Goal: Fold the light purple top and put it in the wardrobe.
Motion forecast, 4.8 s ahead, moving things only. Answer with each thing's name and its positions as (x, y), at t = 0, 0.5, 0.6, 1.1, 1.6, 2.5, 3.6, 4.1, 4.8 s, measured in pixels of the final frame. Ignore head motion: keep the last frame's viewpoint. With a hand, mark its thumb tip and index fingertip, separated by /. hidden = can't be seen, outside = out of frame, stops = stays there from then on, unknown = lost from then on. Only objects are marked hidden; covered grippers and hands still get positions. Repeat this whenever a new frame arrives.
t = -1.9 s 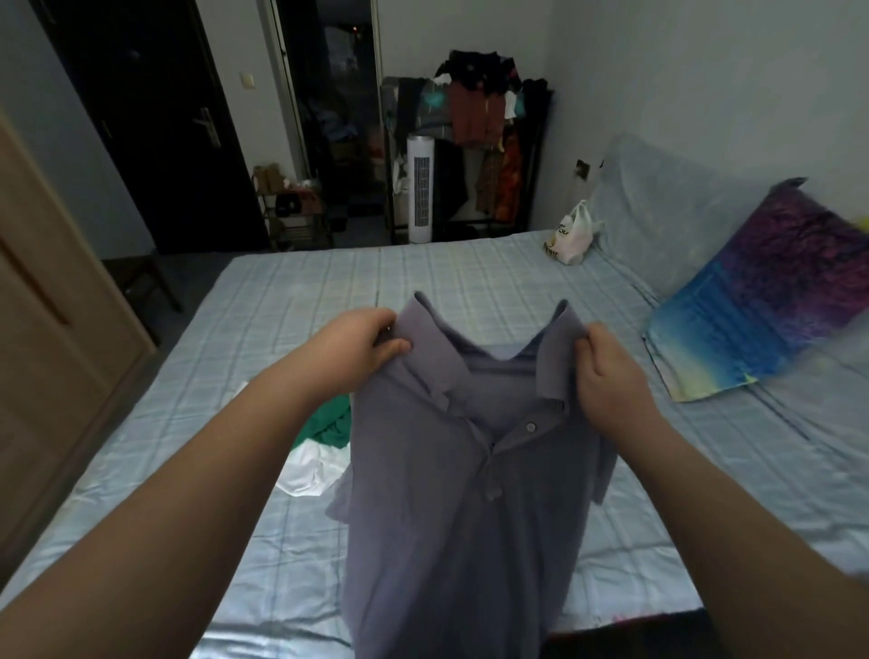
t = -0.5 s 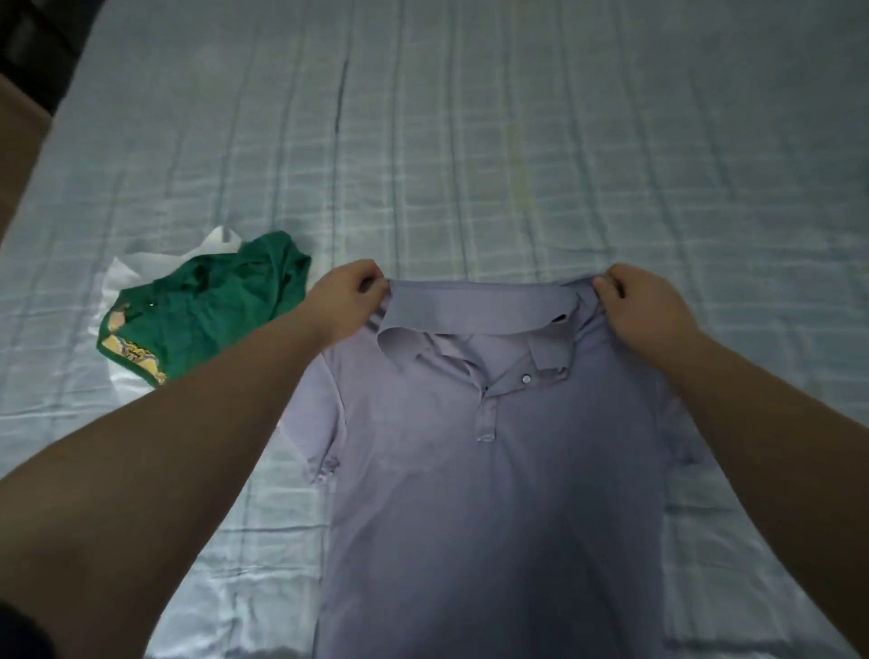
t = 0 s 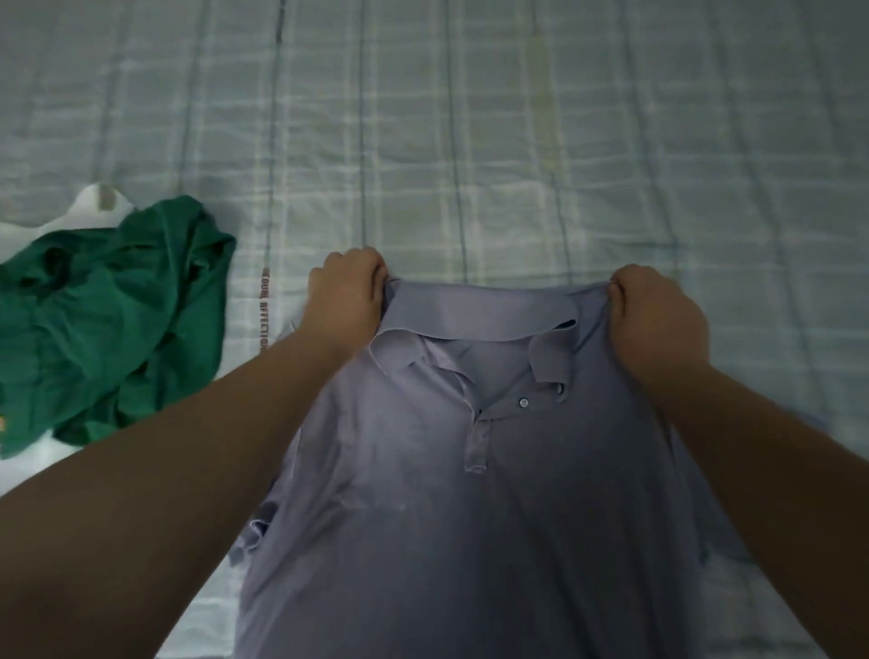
light purple polo shirt: (475, 496) (474, 489) (476, 491) (476, 492) (474, 486) (476, 488) (493, 633) (465, 591) (544, 579)
left hand: (372, 266)/(374, 280) (358, 283)/(371, 268) (377, 296)/(376, 284) (390, 325)/(401, 295) (393, 310)/(409, 279) (383, 336)/(395, 302) (486, 512)/(485, 442) (753, 589)/(748, 558) (814, 539)/(801, 514)
right hand: (618, 287)/(620, 296) (636, 310)/(612, 269) (612, 297)/(594, 270) (572, 312)/(581, 304) (525, 337)/(568, 288) (595, 358)/(595, 309) (621, 530)/(630, 474) (800, 501)/(795, 482) (857, 411)/outside

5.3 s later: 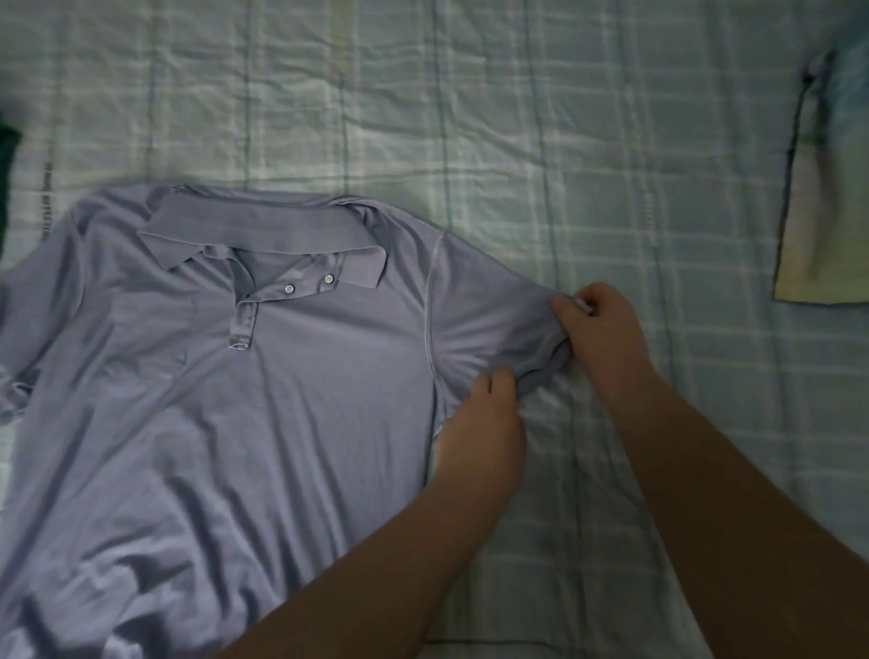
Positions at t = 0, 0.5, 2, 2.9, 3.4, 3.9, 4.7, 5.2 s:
light purple polo shirt: (244, 428) (217, 442) (244, 423) (229, 413) (214, 401) (207, 402) (298, 414) (294, 411)
left hand: (507, 411)/(510, 384) (351, 440)/(332, 427) (300, 298)/(291, 296) outside outside outside (61, 311)/(84, 286) (50, 248)/(76, 244)
right hand: (560, 298)/(573, 315) (365, 280)/(361, 280) (379, 330)/(396, 281) (157, 366)/(183, 323) outside outside (155, 406)/(151, 392) (141, 294)/(153, 292)

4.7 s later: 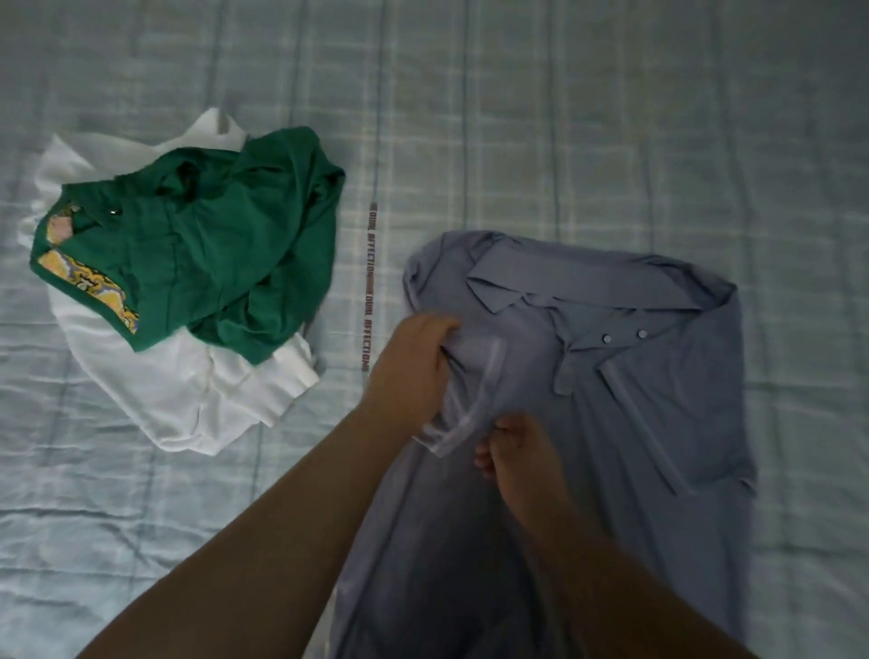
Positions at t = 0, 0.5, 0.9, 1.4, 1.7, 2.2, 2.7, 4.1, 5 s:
light purple polo shirt: (563, 455) (556, 451) (557, 445) (555, 450) (555, 450) (555, 450) (541, 468) (563, 426) (562, 354)
left hand: (435, 350)/(447, 327) (400, 287)/(415, 284) (428, 251)/(437, 245) (455, 343)/(443, 300) (447, 353)/(431, 305) (372, 591)/(363, 525) outside (335, 473)/(356, 465) (400, 196)/(411, 195)
right hand: (495, 444)/(490, 430) (486, 337)/(485, 335) (519, 325)/(523, 332) (475, 365)/(492, 322) (474, 372)/(496, 327) (639, 633)/(648, 575) outside (859, 583)/(862, 535) (774, 252)/(766, 273)

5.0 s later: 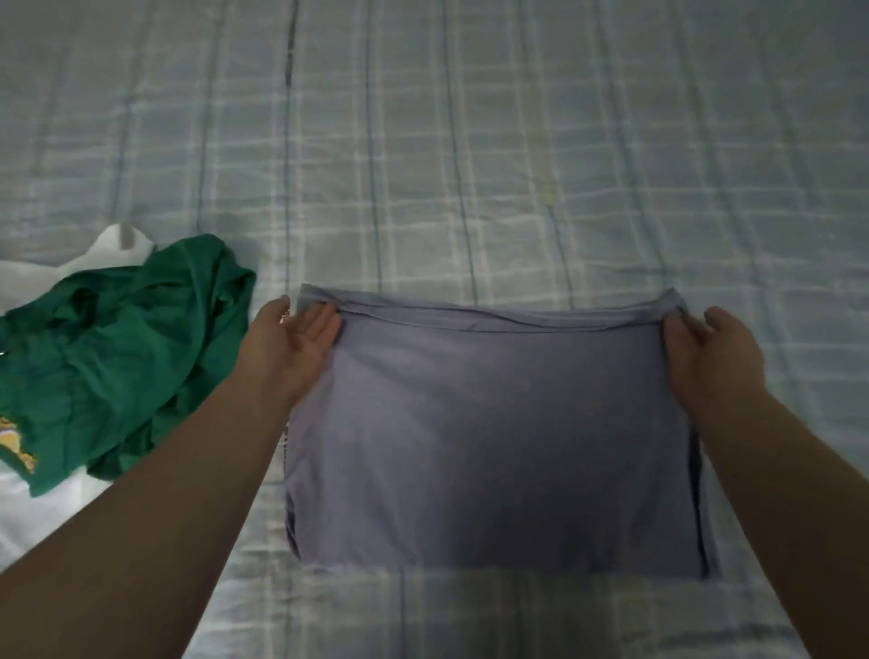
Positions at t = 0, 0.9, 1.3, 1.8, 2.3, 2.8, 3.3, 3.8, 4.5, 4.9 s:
light purple polo shirt: (496, 435) (497, 428) (497, 423) (497, 423) (497, 423) (497, 423) (506, 418) (490, 418) (412, 414) (393, 419)
left hand: (303, 298)/(315, 295) (393, 329)/(398, 299) (403, 319)/(402, 281) (420, 403)/(413, 356) (365, 510)/(357, 460) (546, 446)/(540, 419) (698, 355)/(650, 339) (655, 348)/(643, 335) (399, 293)/(423, 286) (306, 329)/(308, 308)
right hand: (687, 315)/(686, 332) (611, 329)/(608, 303) (604, 326)/(615, 291) (537, 375)/(544, 333) (610, 509)/(628, 460) (688, 535)/(700, 507) (673, 525)/(702, 516) (650, 536)/(685, 540) (340, 538)/(354, 488) (261, 565)/(283, 478)

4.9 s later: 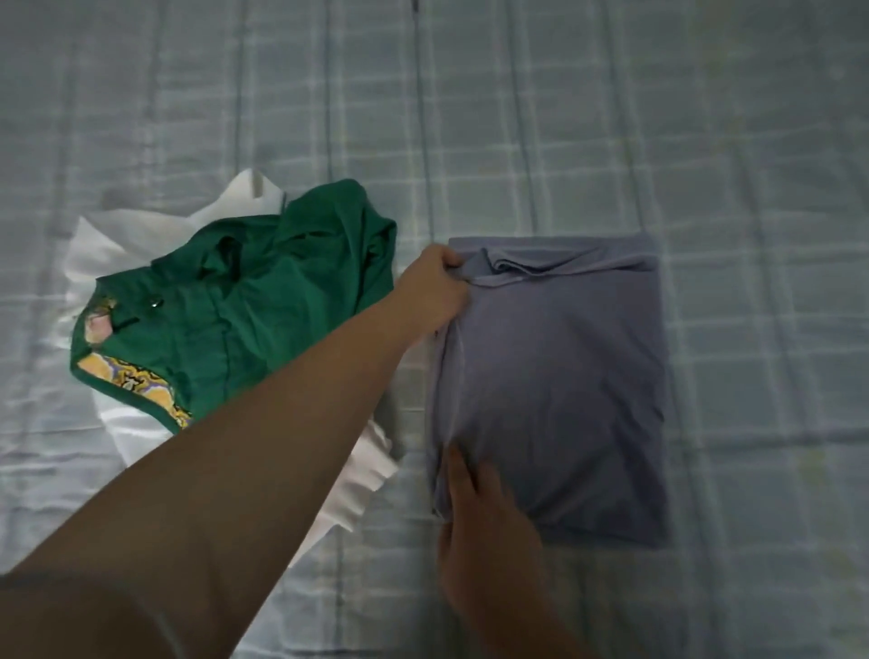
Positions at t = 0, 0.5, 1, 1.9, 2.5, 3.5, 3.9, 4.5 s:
light purple polo shirt: (550, 387) (543, 388) (539, 382) (545, 372) (553, 381) (585, 542) (596, 494) (593, 457)
left hand: (462, 286)/(459, 264) (481, 251)/(476, 258) (447, 252)/(437, 203) (451, 476)/(430, 495) (487, 509)/(478, 515) outside (457, 513)/(489, 517) (520, 430)/(516, 385)
right hand: (438, 536)/(446, 446) (564, 348)/(567, 313) (584, 271)/(586, 234) (637, 496)/(660, 495) (670, 519)/(667, 524) outside (779, 532)/(771, 521) (677, 422)/(663, 375)

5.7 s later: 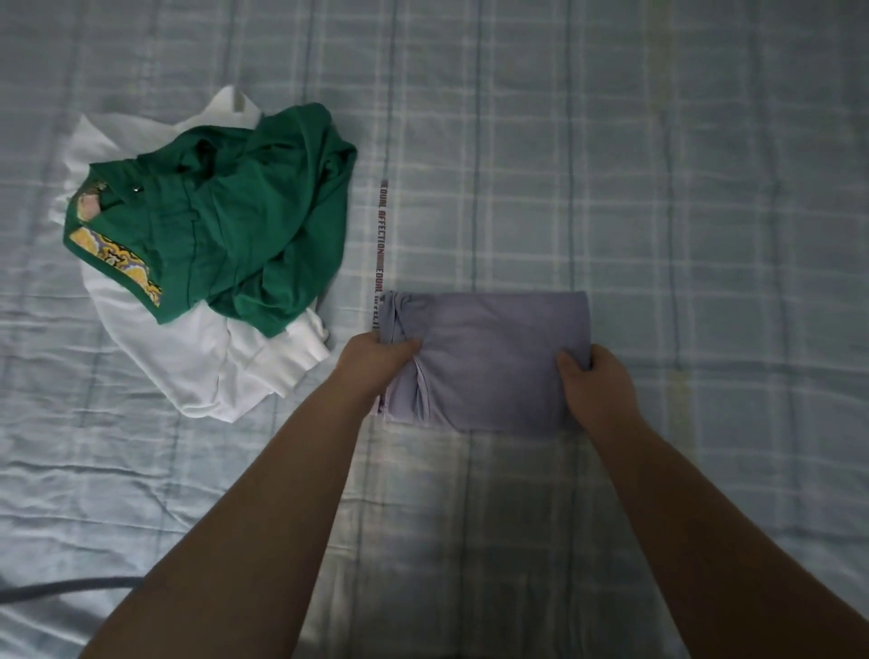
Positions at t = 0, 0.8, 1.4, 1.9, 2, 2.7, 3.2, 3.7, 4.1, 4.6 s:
light purple polo shirt: (485, 361) (390, 617) hidden hidden hidden hidden hidden hidden hidden hidden

